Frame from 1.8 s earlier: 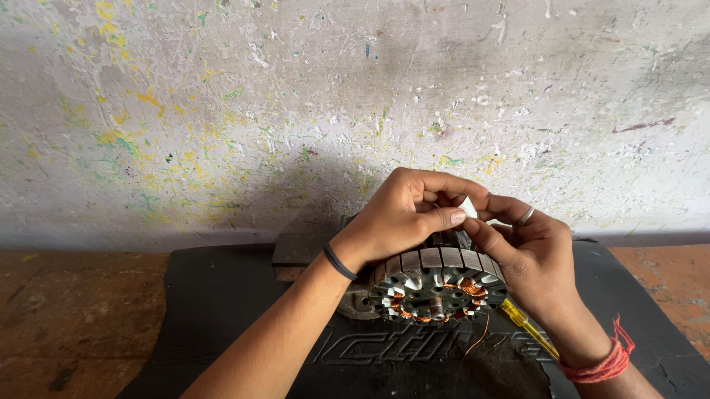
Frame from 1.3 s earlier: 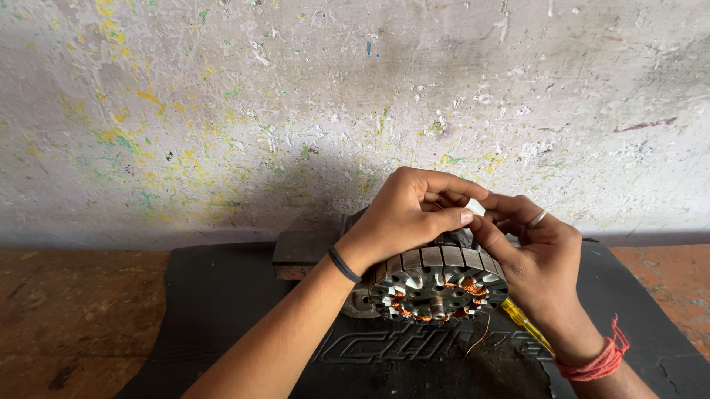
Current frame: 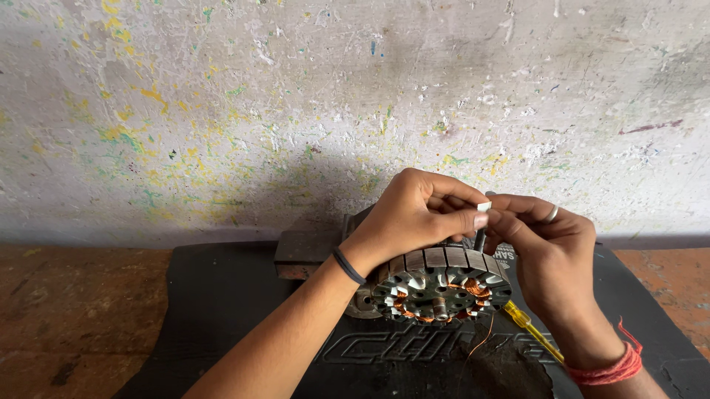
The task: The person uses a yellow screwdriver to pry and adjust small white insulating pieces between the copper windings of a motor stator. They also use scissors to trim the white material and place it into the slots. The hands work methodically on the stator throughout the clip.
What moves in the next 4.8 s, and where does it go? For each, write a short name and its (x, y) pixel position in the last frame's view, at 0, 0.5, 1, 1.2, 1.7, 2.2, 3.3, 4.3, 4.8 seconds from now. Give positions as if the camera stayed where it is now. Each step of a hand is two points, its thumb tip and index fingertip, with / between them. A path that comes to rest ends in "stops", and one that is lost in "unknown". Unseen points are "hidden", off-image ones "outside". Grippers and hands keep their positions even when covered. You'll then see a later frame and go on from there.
small white insulating paper piece: (484, 207) (465, 181) (414, 148) (418, 147) (421, 157) (421, 148) (404, 106) (248, 334) (126, 99)
yellow-handled scissors: hidden hidden hidden hidden hidden hidden (134, 389) outside (217, 255)
left hand: (480, 221)/(484, 207) (460, 188)/(463, 182) (415, 154)/(417, 148) (415, 152)/(423, 137) (419, 157)/(422, 147) (420, 153)/(428, 134) (396, 107)/(401, 104) (250, 332)/(235, 343) (95, 119)/(142, 145)
right hand: (498, 214)/(493, 204) (524, 203)/(515, 199) (541, 196)/(530, 202) (536, 199)/(525, 204) (533, 200)/(522, 204) (555, 194)/(524, 196) (511, 215)/(503, 216) (512, 218)/(501, 224) (527, 208)/(516, 209)

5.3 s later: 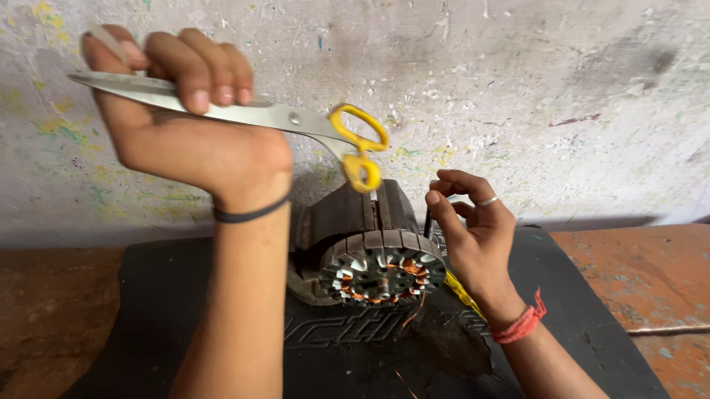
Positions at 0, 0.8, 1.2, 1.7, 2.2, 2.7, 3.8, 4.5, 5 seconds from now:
small white insulating paper piece: (109, 43) (375, 73) (382, 95) (398, 107) (402, 115) (401, 117) (409, 122) (403, 107) (397, 111)
yellow-handled scissors: (272, 117) (353, 166) (380, 169) (410, 155) (412, 161) (408, 164) (412, 163) (496, 134) (545, 275)
left hand: (111, 60)/(175, 97) (363, 72)/(375, 83) (377, 100)/(385, 96) (396, 113)/(403, 112) (406, 122)/(407, 127) (400, 121)/(405, 126) (401, 123)/(409, 123) (388, 108)/(402, 110) (388, 105)/(397, 102)
right hand: (431, 197)/(438, 176) (417, 243)/(411, 182) (432, 235)/(420, 177) (411, 234)/(427, 176) (413, 235)/(420, 188) (414, 237)/(411, 199) (412, 229)/(414, 192) (468, 194)/(515, 153) (545, 320)/(572, 283)

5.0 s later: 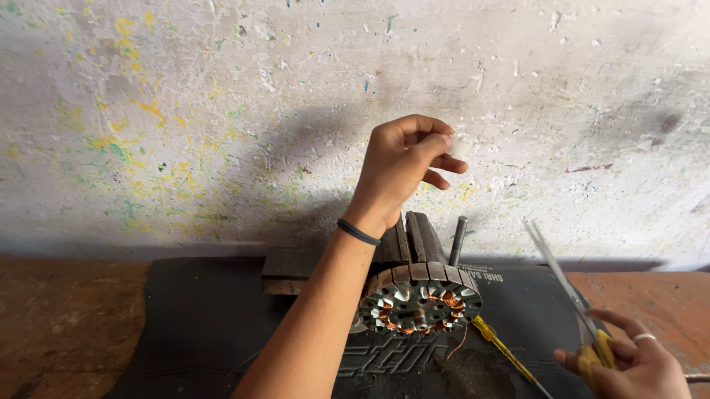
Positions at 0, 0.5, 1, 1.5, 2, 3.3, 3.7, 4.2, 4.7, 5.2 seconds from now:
small white insulating paper piece: (454, 144) (478, 197) (491, 221) (506, 217) (455, 141) (462, 150) (461, 149) (464, 152) (460, 151) (456, 152)
yellow-handled scissors: (578, 306) (553, 150) (560, 180) (583, 188) (484, 194) (477, 199) stops
left hand: (446, 139)/(453, 137) (477, 186)/(485, 165) (496, 231)/(509, 198) (497, 231)/(499, 223) (457, 147)/(463, 141) (464, 155)/(466, 159) (461, 153)/(463, 158) (465, 157)/(466, 161) (461, 154)/(462, 160) (456, 155)/(457, 162)
right hand: (574, 352)/(597, 317) (495, 208)/(527, 171) (500, 237)/(531, 203) (503, 232)/(546, 208) (456, 263)/(480, 211) (458, 265)/(469, 218) (457, 264)/(466, 219) (460, 267)/(465, 214) (461, 268)/(461, 221) (464, 268)/(461, 222)

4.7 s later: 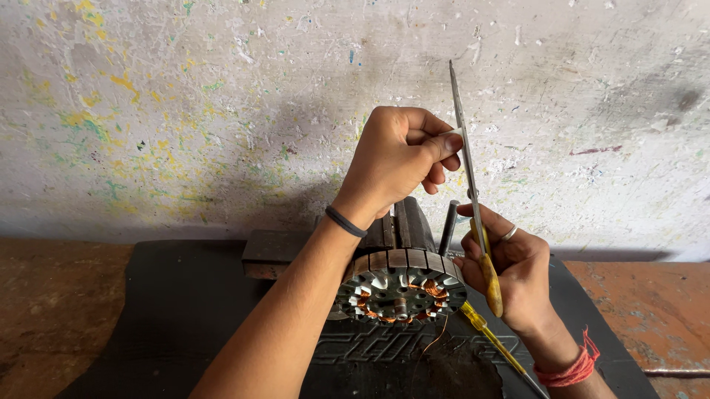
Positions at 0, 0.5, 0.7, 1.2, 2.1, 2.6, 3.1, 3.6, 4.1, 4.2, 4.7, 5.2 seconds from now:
small white insulating paper piece: (456, 133) (452, 134) (452, 134) (458, 132) (473, 143) (475, 180) (478, 151) (466, 150) (489, 141) (498, 137) (496, 138) (497, 125)
yellow-handled scissors: (473, 192) (470, 191) (469, 192) (515, 179) (565, 328) (555, 327) stops
left hand: (457, 137)/(458, 144) (451, 138)/(453, 146) (451, 139)/(453, 146) (455, 135)/(465, 133) (464, 138)/(473, 128) (465, 171)/(472, 164) (468, 157)/(472, 152) (460, 147)/(462, 134) (481, 147)/(483, 134) (488, 156)/(489, 140) (482, 139)/(487, 118) (480, 127)/(486, 113)
right hand: (456, 263)/(457, 212) (458, 263)/(457, 213) (458, 265)/(457, 214) (476, 251)/(493, 199) (570, 388)/(585, 341) (503, 238)/(505, 197) (487, 159)/(485, 145) (467, 169)/(470, 136) (492, 150)/(494, 134) (500, 145)/(504, 129) (496, 146)/(504, 130) (503, 133)/(508, 115)

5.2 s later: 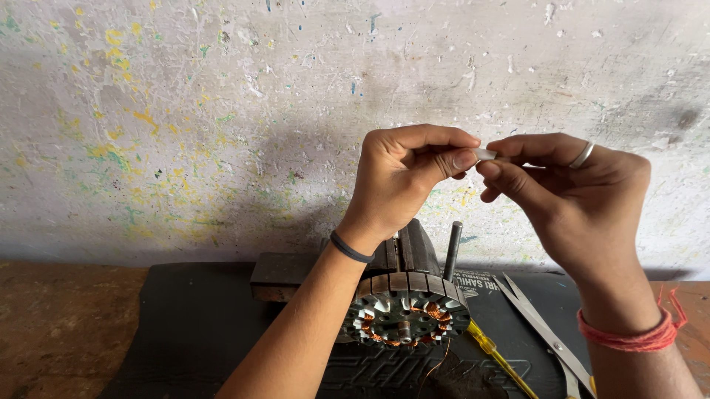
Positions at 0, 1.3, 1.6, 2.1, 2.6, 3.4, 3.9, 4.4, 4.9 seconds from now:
small white insulating paper piece: (485, 154) (502, 202) (510, 213) (475, 250) (426, 295) (431, 298) (427, 291) stops
left hand: (469, 156)/(474, 143) (493, 190)/(501, 185) (504, 214)/(512, 209) (464, 151)/(468, 160) (462, 155)/(467, 167) (468, 160)/(471, 174) (472, 162)/(473, 177) stops
right hand: (490, 162)/(494, 145) (492, 207)/(506, 196) (509, 219)/(526, 203) (481, 253)/(493, 248) (432, 299)/(443, 299) (439, 309)/(459, 292) (429, 307)/(445, 250) (433, 304)/(450, 244) (428, 310)/(453, 235)

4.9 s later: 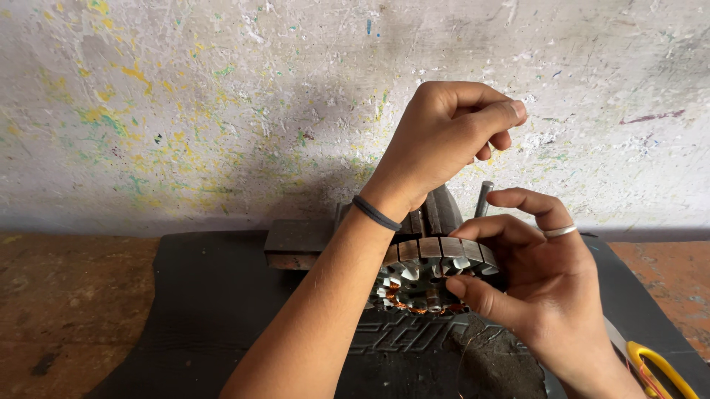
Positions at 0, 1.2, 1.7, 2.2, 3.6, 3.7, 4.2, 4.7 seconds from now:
small white insulating paper piece: (460, 264) (475, 271) (479, 264) (467, 253) stops
left hand: (521, 111)/(521, 129) (516, 81)/(526, 76) (481, 275)/(484, 188) (460, 263)/(448, 201) (463, 265)/(444, 207) (462, 263)/(442, 209) (462, 267)/(440, 193) (465, 266)/(435, 219)
right hand: (462, 285)/(492, 198) (480, 298)/(484, 222) (480, 271)/(472, 242) (476, 265)/(470, 234) (476, 267)/(474, 234) (476, 269)/(472, 234) (485, 290)/(474, 230) (492, 274)/(480, 239)

